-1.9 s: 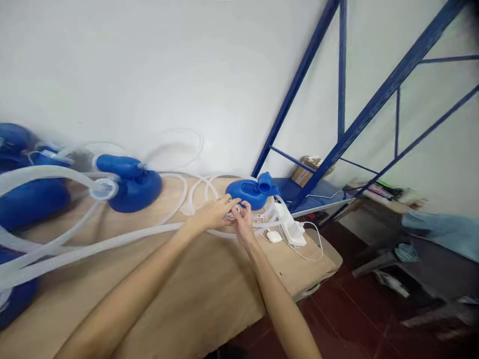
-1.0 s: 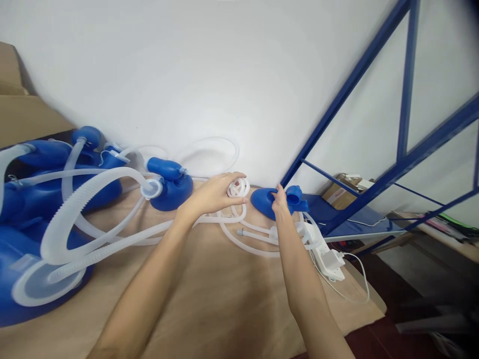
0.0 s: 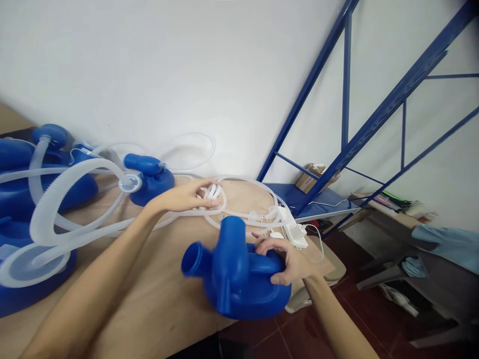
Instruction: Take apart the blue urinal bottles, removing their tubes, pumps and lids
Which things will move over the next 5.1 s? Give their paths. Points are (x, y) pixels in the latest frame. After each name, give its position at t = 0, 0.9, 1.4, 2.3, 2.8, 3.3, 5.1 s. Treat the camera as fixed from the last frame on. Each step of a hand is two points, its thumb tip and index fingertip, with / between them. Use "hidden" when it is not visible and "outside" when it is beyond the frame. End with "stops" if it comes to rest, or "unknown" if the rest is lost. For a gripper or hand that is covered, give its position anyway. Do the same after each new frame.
large blue urinal bottle: (251, 287) (229, 270) (230, 270) (227, 281) (231, 282) (233, 283) (219, 272)
small blue urinal receiver with handle: (230, 259) (224, 241) (224, 241) (219, 257) (216, 266) (218, 270) (219, 239)
white sealing ring: (214, 192) (191, 256) (189, 253) (187, 268) (183, 282) hidden (183, 262)
white sealing ring: (210, 192) (183, 256) (175, 247) (182, 236) (182, 236) (182, 236) (171, 237)
left hand: (220, 204)/(222, 188) (188, 274)/(208, 241) (175, 270)/(195, 221) (186, 270)/(200, 240) outside unknown
right hand: (271, 287)/(257, 255) (242, 258)/(237, 239) (241, 259)/(237, 240) (239, 268)/(235, 248) (241, 278)/(234, 255) (241, 281)/(233, 258) (232, 254)/(220, 220)

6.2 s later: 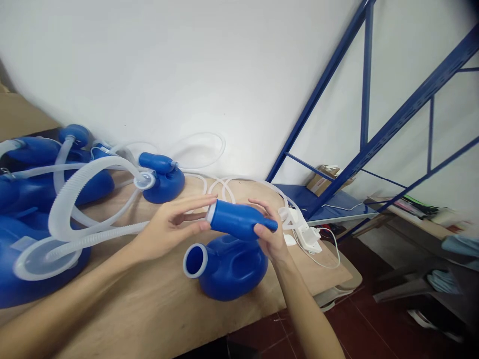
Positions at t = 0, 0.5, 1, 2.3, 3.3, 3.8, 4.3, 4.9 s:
large blue urinal bottle: (234, 269) (234, 269) (234, 269) (220, 266) (231, 271) (224, 268) (240, 264) (248, 268)
small blue urinal receiver with handle: (239, 220) (255, 275) (260, 259) (252, 203) stops
white sealing ring: (195, 260) (195, 260) (195, 260) (177, 252) (188, 275) (188, 275) hidden hidden
white sealing ring: (211, 212) (228, 281) (214, 245) hidden hidden hidden hidden hidden
translucent corrugated tube with cap: (225, 187) (225, 187) (225, 187) (226, 190) (229, 190) (232, 191) (232, 192) (239, 189)
left hand: (210, 223)/(218, 200) (193, 306)/(239, 297) (209, 267)/(226, 234) (188, 264)/(204, 243) (230, 253)/(236, 205) (193, 228)/(210, 192) (203, 263)/(230, 239) (211, 286)/(236, 287)
right hand: (250, 225)/(245, 202) (255, 231)/(232, 246) (273, 277)/(254, 228) (263, 223)/(261, 218) (240, 222)/(232, 206) (230, 264)/(225, 230) (252, 248)/(245, 235) (252, 265)/(249, 243)

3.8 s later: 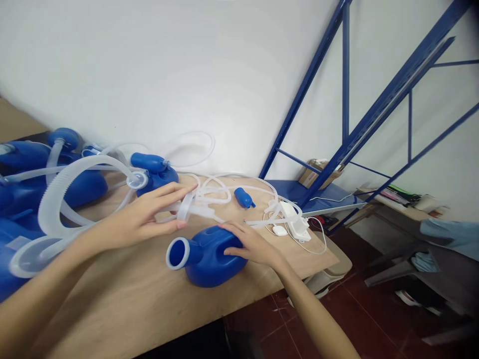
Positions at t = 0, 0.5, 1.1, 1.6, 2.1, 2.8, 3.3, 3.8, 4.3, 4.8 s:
large blue urinal bottle: (216, 256) (232, 253) (240, 256) (240, 254) (236, 257) (234, 257) (235, 262) stops
left hand: (184, 219)/(199, 186) (196, 253)/(220, 229) (203, 271)/(227, 271) (203, 271)/(227, 268) (207, 258)/(221, 228) (209, 260)/(223, 224) (215, 249)/(224, 239) (223, 248)/(220, 240) (217, 240)/(218, 241) (217, 240)/(218, 241)
right hand: (223, 253)/(218, 223) (243, 238)/(237, 227) (243, 253)/(241, 234) (243, 254)/(241, 236) (241, 245)/(242, 233) (239, 249)/(242, 233) (223, 239)/(222, 234) (222, 241)/(216, 232) (221, 239)/(212, 228) (222, 237)/(217, 229)

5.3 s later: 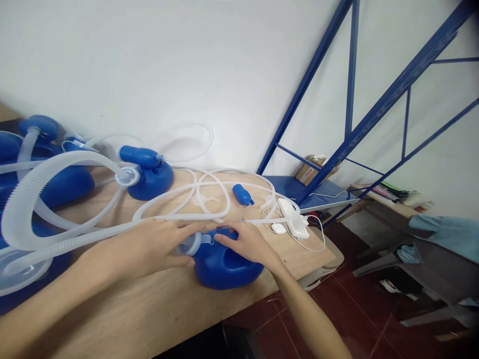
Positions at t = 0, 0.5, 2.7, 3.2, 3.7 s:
large blue urinal bottle: (228, 262) (229, 260) (255, 274) (222, 257) (225, 253)
left hand: (194, 256)/(212, 225) (174, 222)/(184, 196) (169, 234)/(165, 237) (175, 240)/(180, 222) unknown
right hand: (214, 236)/(213, 230) (214, 230)/(211, 228) (269, 237)/(266, 234) (232, 236)/(215, 228) (264, 252)/(262, 246)

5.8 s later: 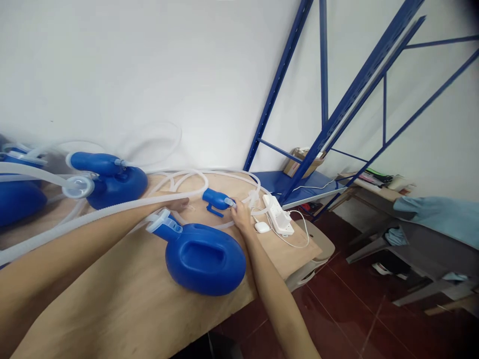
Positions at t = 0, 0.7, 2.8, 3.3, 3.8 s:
small blue urinal receiver with handle: (217, 199) (220, 196) hidden hidden (175, 216)
translucent corrugated tube with cap: (202, 178) (213, 174) hidden hidden (110, 184)
translucent lid with strap: (185, 197) (194, 187) hidden hidden (79, 226)

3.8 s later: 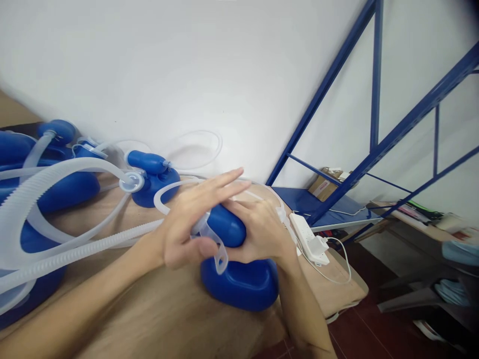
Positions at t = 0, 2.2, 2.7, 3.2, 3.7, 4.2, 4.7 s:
small blue urinal receiver with handle: (225, 225) (222, 206) (220, 204) (224, 200) (221, 195) (228, 190) (227, 194)
translucent corrugated tube with cap: (176, 185) (158, 197) (157, 198) (193, 217) (196, 215) (199, 215) (200, 215)
translucent lid with strap: (208, 234) (190, 206) (192, 188) (188, 189) hidden hidden hidden
left hand: (221, 250)/(254, 185) (187, 209)/(218, 152) (194, 158)/(215, 164) (208, 180)/(203, 142) (203, 173)/(209, 174) (214, 173)/(213, 170) (214, 182)/(219, 174)
right hand: (209, 247)/(208, 201) (206, 231)/(214, 187) (207, 219)/(212, 183) (207, 218)/(215, 181) (214, 201)/(220, 177) (221, 198)/(224, 172) (219, 203)/(220, 176)

